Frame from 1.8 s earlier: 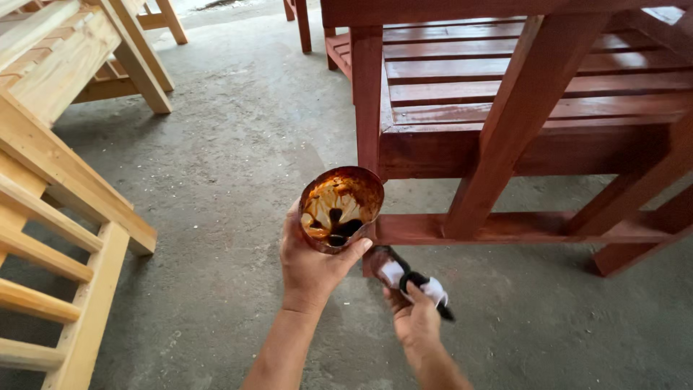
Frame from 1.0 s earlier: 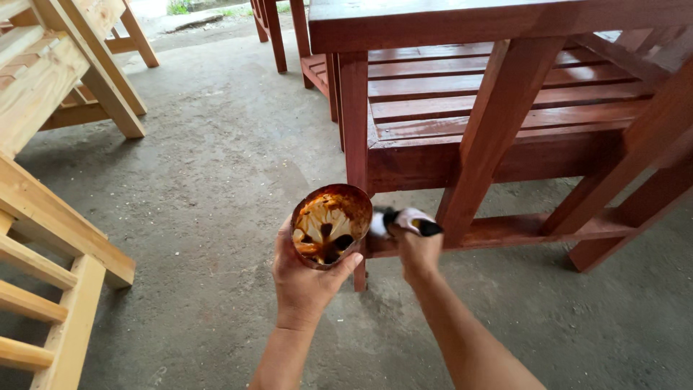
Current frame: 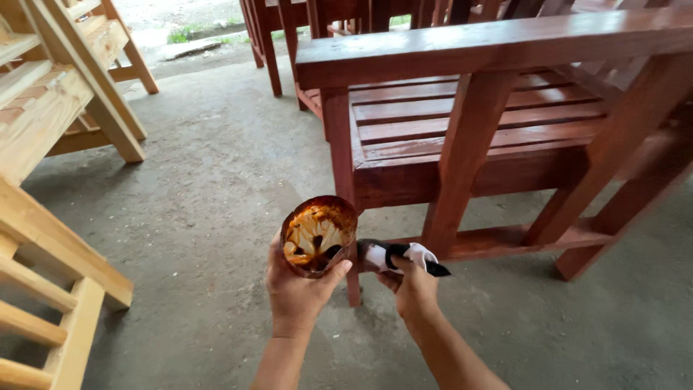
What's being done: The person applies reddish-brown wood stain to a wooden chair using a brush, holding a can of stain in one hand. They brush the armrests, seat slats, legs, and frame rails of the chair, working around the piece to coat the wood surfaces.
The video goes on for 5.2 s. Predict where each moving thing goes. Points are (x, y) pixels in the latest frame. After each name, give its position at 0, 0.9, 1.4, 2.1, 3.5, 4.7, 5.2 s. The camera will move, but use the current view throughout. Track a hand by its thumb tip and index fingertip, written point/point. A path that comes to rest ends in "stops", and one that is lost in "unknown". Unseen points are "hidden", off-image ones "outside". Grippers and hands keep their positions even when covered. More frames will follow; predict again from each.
open can of wood stain: (318, 236) (308, 228) (304, 229) (318, 236) (292, 234) (287, 237) (288, 229)
black paintbrush wrapped in white cloth: (401, 258) (423, 215) (393, 248) (412, 270) (361, 274) (359, 312) (360, 242)
left hand: (347, 262)/(293, 228) (337, 252)/(281, 221) (335, 253)/(276, 220) (345, 261)/(288, 224) (321, 259)/(263, 229) (313, 260)/(258, 233) (318, 250)/(260, 225)
right hand: (395, 257)/(400, 250) (426, 218)/(434, 208) (388, 252)/(394, 233) (401, 274)/(406, 266) (359, 290)/(350, 274) (366, 325)/(354, 317) (362, 268)/(355, 247)

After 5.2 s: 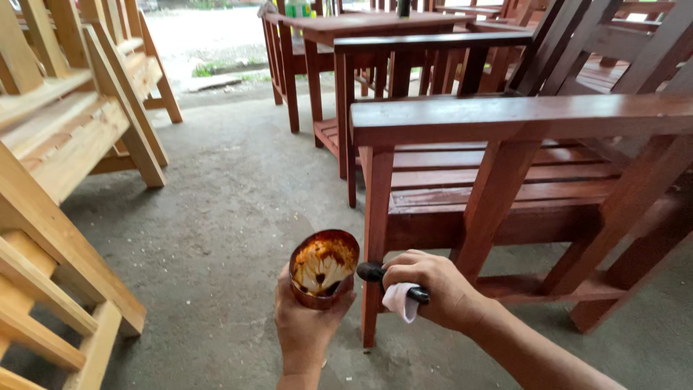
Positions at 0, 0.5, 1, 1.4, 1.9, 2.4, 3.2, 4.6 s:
open can of wood stain: (324, 268) (325, 249) (330, 236) (325, 227) (321, 225) (319, 239) (322, 258) (369, 238)
black paintbrush wrapped in white cloth: (394, 285) (416, 234) (436, 204) (431, 213) (433, 211) (388, 329) (382, 347) (439, 174)
left hand: (351, 290)/(298, 262) (356, 265)/(295, 239) (361, 263)/(301, 227) (356, 253)/(292, 217) (352, 248)/(292, 219) (347, 262)/(290, 238) (347, 280)/(293, 253) (398, 267)/(339, 227)
right hand: (396, 311)/(390, 290) (422, 263)/(407, 241) (426, 225)/(429, 211) (425, 244)/(429, 228) (428, 245)/(431, 231) (394, 360)/(395, 348) (390, 359)/(379, 349) (441, 185)/(448, 170)

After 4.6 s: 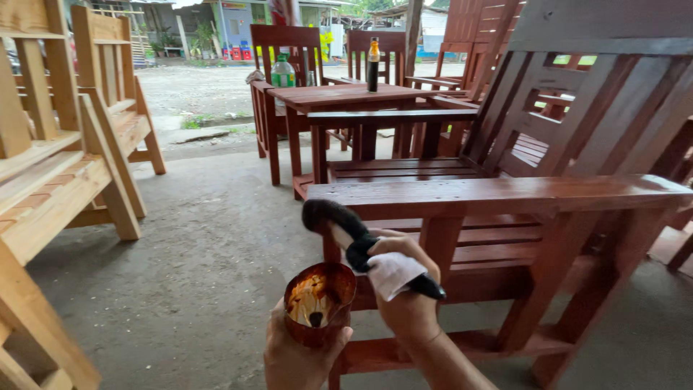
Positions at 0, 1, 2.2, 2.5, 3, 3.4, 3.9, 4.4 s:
open can of wood stain: (319, 303) (521, 286) (528, 352) (528, 356) (539, 348) (577, 324) (558, 314) (530, 317)
black paintbrush wrapped in white cloth: (370, 251) (680, 237) (635, 329) (565, 373) (607, 368) (675, 332) (649, 269) (631, 300)
left hand: (345, 331)/(293, 294) (551, 319)/(498, 271) (547, 383)/(502, 318) (557, 387)/(519, 328) (563, 387)/(516, 329) (606, 360)/(554, 310) (582, 348)/(533, 294) (557, 350)/(502, 298)
right hand: (373, 260)/(376, 249) (657, 241)/(691, 238) (643, 321)/(630, 318) (571, 378)/(552, 367) (614, 389)/(597, 366) (688, 336)/(680, 329) (628, 275)/(653, 269) (617, 307)/(637, 301)

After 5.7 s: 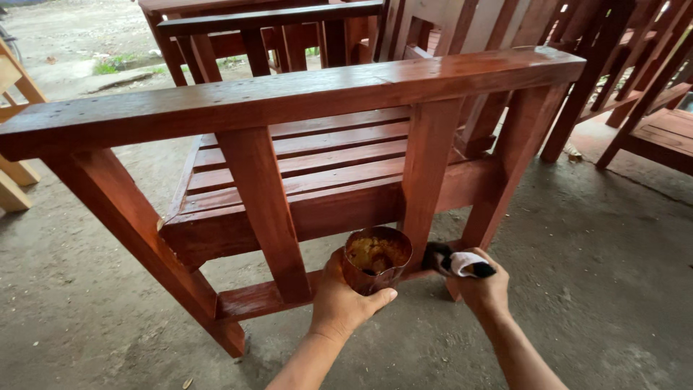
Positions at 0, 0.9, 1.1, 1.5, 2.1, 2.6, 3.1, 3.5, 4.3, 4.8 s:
open can of wood stain: (377, 260) (380, 262) (377, 261) (389, 261) (391, 258) (385, 256) (386, 254) (369, 256) (349, 261) (356, 265)
black paintbrush wrapped in white cloth: (457, 263) (451, 262) (453, 268) (482, 249) (487, 251) (489, 254) (472, 265) (463, 234) (390, 235) (470, 236)
left hand: (394, 292)/(359, 249) (397, 295)/(357, 251) (395, 293)/(357, 251) (405, 296)/(364, 249) (407, 293)/(360, 247) (402, 290)/(358, 246) (402, 287)/(355, 243) (385, 288)/(339, 243) (365, 292)/(318, 252) (372, 298)/(327, 254)
right hand: (455, 267)/(458, 257) (450, 279)/(446, 261) (451, 282)/(449, 266) (472, 248)/(482, 240) (480, 251)/(491, 241) (485, 253)/(490, 245) (471, 267)/(473, 254) (448, 236)/(452, 224) (403, 219)/(399, 217) (464, 234)/(478, 226)

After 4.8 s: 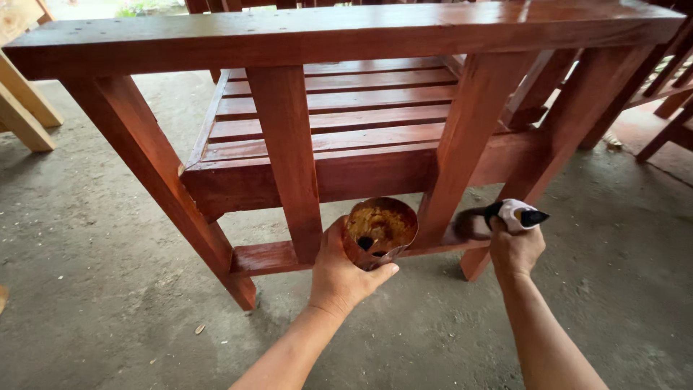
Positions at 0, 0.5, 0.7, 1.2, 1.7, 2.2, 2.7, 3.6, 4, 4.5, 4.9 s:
open can of wood stain: (379, 232) (382, 234) (375, 232) (404, 226) (402, 228) (415, 231) (414, 228) (417, 226) (427, 223) stops
black paintbrush wrapped in white cloth: (499, 216) (461, 244) (470, 237) (491, 219) (472, 237) (496, 238) (494, 231) (526, 227) (514, 234) (491, 218) (468, 223)
left hand: (393, 267)/(349, 217) (397, 270)/(350, 220) (390, 269)/(342, 217) (420, 266)/(368, 206) (419, 269)/(370, 210) (431, 270)/(383, 212) (432, 265)/(381, 207) (435, 267)/(386, 209) (447, 266)/(393, 207) (442, 267)/(394, 209) (443, 269)/(392, 213)
right hand: (493, 212)/(510, 205) (462, 254)/(464, 238) (463, 245)/(467, 235) (487, 234)/(480, 226) (467, 247)/(470, 236) (490, 247)/(492, 232) (488, 235)/(496, 227) (511, 230)/(525, 226) (499, 244)/(511, 233) (487, 230)/(486, 214) (459, 233)/(458, 219)

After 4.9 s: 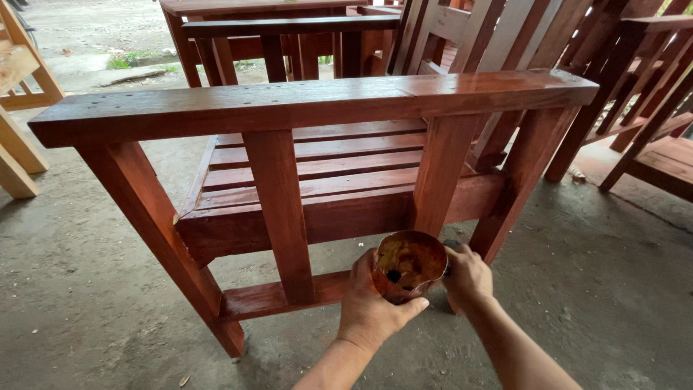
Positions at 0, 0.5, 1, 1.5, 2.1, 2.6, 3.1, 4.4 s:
open can of wood stain: (408, 265) (411, 258) (417, 235) (419, 231) (414, 230) (444, 216) (439, 221) (386, 232)
black paintbrush wrapped in white cloth: (448, 258) (485, 259) (526, 197) (522, 172) (501, 161) (509, 157) (515, 166) (518, 165)
left hand: (425, 305)/(376, 252) (429, 297)/(385, 242) (436, 275)/(387, 218) (443, 266)/(384, 209) (434, 268)/(377, 211) (461, 255)/(416, 193) (462, 261)/(408, 198) (409, 270)/(359, 213)
right hand: (441, 267)/(439, 254) (477, 257)/(484, 247) (517, 195)/(526, 190) (512, 165)/(522, 151) (499, 172)/(498, 157) (506, 177)/(495, 169) (510, 179)/(508, 168) (506, 165)/(517, 156)

